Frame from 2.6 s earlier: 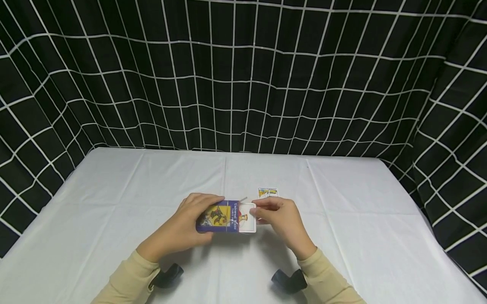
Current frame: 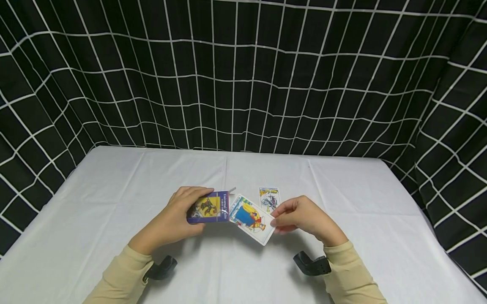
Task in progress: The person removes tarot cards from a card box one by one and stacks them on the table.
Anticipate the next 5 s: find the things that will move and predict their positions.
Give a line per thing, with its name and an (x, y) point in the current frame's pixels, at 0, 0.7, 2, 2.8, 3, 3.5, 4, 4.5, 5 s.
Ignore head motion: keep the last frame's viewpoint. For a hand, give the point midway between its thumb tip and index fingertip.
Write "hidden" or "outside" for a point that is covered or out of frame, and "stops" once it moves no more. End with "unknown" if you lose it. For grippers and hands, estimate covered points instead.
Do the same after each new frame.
tarot card with blue-robed queen: (252, 220) (261, 196) (271, 196) (271, 200) (271, 201) (271, 203) (272, 203) (271, 197) (271, 197)
right hand: (279, 215) (286, 204) (287, 204) (287, 209) (287, 211) (288, 213) (289, 214) (288, 209) (279, 201)

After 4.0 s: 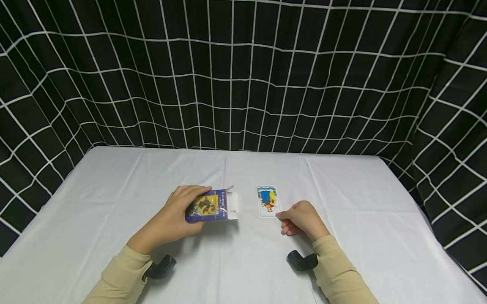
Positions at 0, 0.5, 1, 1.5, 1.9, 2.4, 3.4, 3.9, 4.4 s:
purple tarot card box: (206, 206) (206, 206) (208, 208) (211, 210) (214, 213) (218, 216) stops
left hand: (222, 201) (221, 201) (223, 202) (225, 205) (229, 207) stops
right hand: (287, 212) (287, 208) (277, 200) (262, 203) (257, 205) (255, 206) (256, 205) (261, 203) (265, 200)

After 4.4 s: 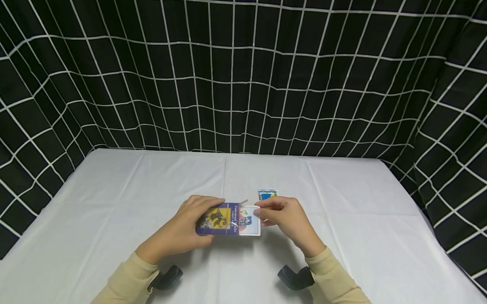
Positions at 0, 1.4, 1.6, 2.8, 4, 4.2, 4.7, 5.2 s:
purple tarot card box: (218, 219) (217, 217) (217, 219) (210, 211) stops
tarot card with pink and blue figure: (250, 220) (257, 220) (260, 223) (264, 215) (273, 193) (272, 196) (271, 200) (270, 202)
right hand: (265, 203) (279, 206) (282, 209) (291, 210) (290, 204) (288, 206) (287, 209) (287, 211)

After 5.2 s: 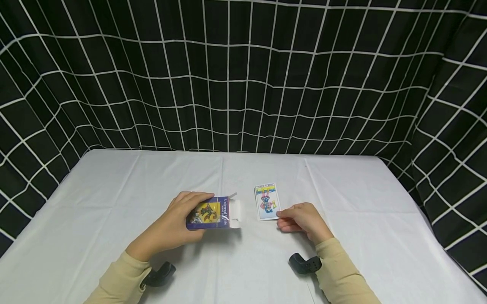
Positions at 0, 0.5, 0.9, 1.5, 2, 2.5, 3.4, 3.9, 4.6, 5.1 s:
purple tarot card box: (208, 213) (208, 213) (208, 213) (208, 213) (210, 214) (211, 216) (215, 220) (215, 219) (211, 216) (211, 216)
right hand: (285, 210) (286, 212) (286, 213) (281, 202) (267, 203) (257, 206) (249, 210) (252, 208) (261, 203) (262, 203)

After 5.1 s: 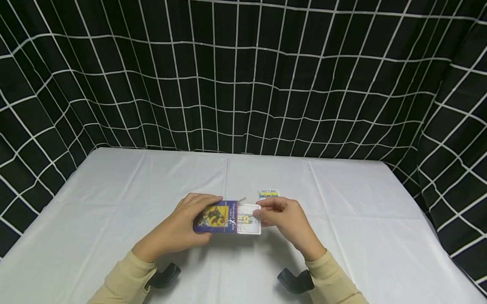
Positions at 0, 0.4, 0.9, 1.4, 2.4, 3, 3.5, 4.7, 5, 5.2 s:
pale tarot card with yellow figure and blue band: (249, 220) (251, 219) (253, 218) (255, 218) (261, 218) (269, 207) (272, 200) (273, 197) (271, 201) (270, 204)
right hand: (266, 204) (270, 203) (275, 202) (279, 201) (289, 203) (298, 199) (300, 198) (292, 206) (289, 208) (288, 209)

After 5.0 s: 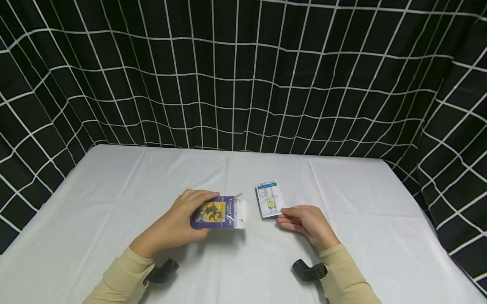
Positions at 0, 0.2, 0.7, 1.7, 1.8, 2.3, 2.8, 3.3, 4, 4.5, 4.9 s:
pale tarot card with yellow figure and blue band: (270, 198) (270, 202) (270, 203) (270, 203) (270, 203) (270, 203) (270, 207) (270, 209) (273, 200) stops
right hand: (289, 206) (288, 207) (288, 211) (289, 215) (289, 214) (285, 185) (278, 184) (277, 184) (281, 180) (270, 194) (261, 205)

